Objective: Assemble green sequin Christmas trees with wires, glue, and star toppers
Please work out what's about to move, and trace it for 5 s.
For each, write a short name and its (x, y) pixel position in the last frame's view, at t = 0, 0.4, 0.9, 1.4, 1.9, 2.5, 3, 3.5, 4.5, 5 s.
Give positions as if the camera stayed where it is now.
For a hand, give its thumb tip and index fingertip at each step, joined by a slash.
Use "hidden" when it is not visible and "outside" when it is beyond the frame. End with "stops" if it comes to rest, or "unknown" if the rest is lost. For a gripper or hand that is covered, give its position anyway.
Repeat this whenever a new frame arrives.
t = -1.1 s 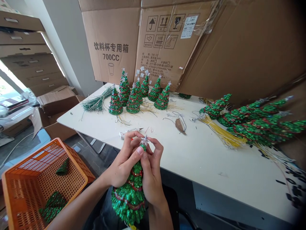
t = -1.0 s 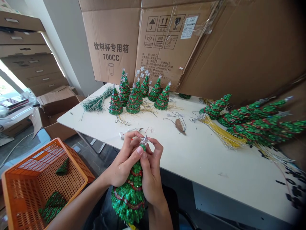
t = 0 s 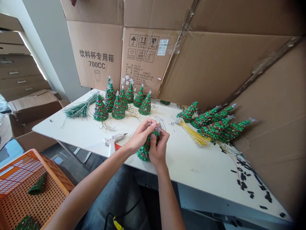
green sequin Christmas tree with star topper: (148, 147) (149, 146) (150, 146) (151, 147) (150, 148) (150, 148) (149, 148) (149, 148) (142, 132) (141, 136)
left hand: (159, 123)/(155, 128) (160, 124)/(155, 128) (160, 124)/(155, 128) (159, 123)/(153, 129) (159, 123)/(153, 130) (159, 122)/(152, 130) (158, 123)/(152, 130) (159, 123)/(154, 129) (131, 110)/(139, 116) (129, 115)/(137, 118)
right hand: (152, 135)/(156, 128) (159, 134)/(160, 129) (160, 130)/(159, 135) (160, 128)/(160, 135) (160, 129)/(160, 137) (160, 129)/(160, 136) (160, 129)/(161, 137) (163, 133)/(161, 132) (164, 149)/(154, 145) (154, 154)/(156, 153)

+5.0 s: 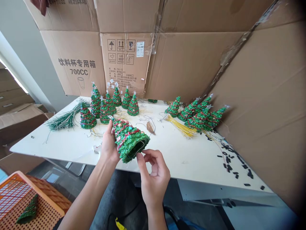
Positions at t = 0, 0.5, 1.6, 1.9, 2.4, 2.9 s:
green sequin Christmas tree with star topper: (128, 139) (125, 139) (129, 140) (130, 140) (137, 143) (140, 145)
left hand: (113, 119)/(121, 121) (110, 119)/(118, 122) (112, 119)/(121, 123) (113, 120)/(121, 123) (123, 120)/(128, 125) (140, 128)/(139, 131)
right hand: (139, 154)/(141, 154) (134, 158)/(128, 155) (136, 164)/(135, 154) (145, 170)/(137, 159) (148, 160)/(147, 161) (151, 163)/(149, 164)

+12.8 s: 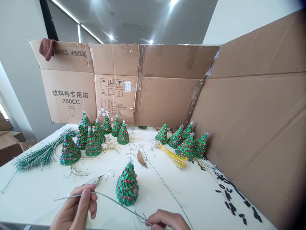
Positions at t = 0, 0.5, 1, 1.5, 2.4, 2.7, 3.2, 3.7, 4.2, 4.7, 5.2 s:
pair of green and white wires: hidden (125, 187) (169, 172) (210, 210) (171, 202) (165, 215) (157, 224) (154, 224) (149, 226) (149, 224) (195, 208)

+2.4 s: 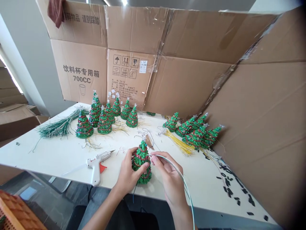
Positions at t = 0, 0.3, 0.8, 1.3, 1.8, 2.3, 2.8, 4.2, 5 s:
pair of green and white wires: (182, 178) (175, 186) (168, 192) (164, 191) (160, 192) (160, 190) (206, 185) (206, 178) (187, 187)
left hand: (146, 162)/(139, 150) (148, 165)/(140, 152) (147, 166)/(142, 154) (146, 165)/(142, 154) (147, 166)/(142, 155) (147, 167)/(140, 153) (166, 186)/(168, 186) (173, 203)/(172, 211) (153, 175)/(155, 176)
right hand: (153, 155)/(151, 155) (153, 158)/(150, 156) (153, 161)/(150, 155) (152, 161)/(148, 158) (152, 161)/(148, 159) (151, 161)/(149, 158) (188, 169)/(185, 168) (186, 169)/(183, 167) (162, 178)/(155, 177)

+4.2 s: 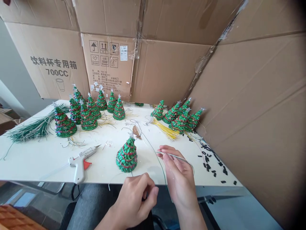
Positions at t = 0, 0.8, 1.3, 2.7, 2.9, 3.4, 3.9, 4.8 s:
pair of green and white wires: (182, 159) (165, 170) (169, 169) (156, 190) (155, 189) (154, 188) stops
left hand: (154, 186)/(153, 193) (135, 164)/(137, 165) (135, 163)/(136, 166) (128, 155)/(130, 153) (128, 155)/(130, 155) (128, 156)/(130, 156) (127, 154)/(128, 156) (128, 154)/(131, 156)
right hand: (164, 153)/(162, 152) (142, 165)/(137, 165) (145, 166)/(138, 163) (143, 191)/(137, 183) (144, 190)/(137, 184) (143, 187)/(137, 183) (143, 185)/(137, 182) (144, 184)/(138, 182)

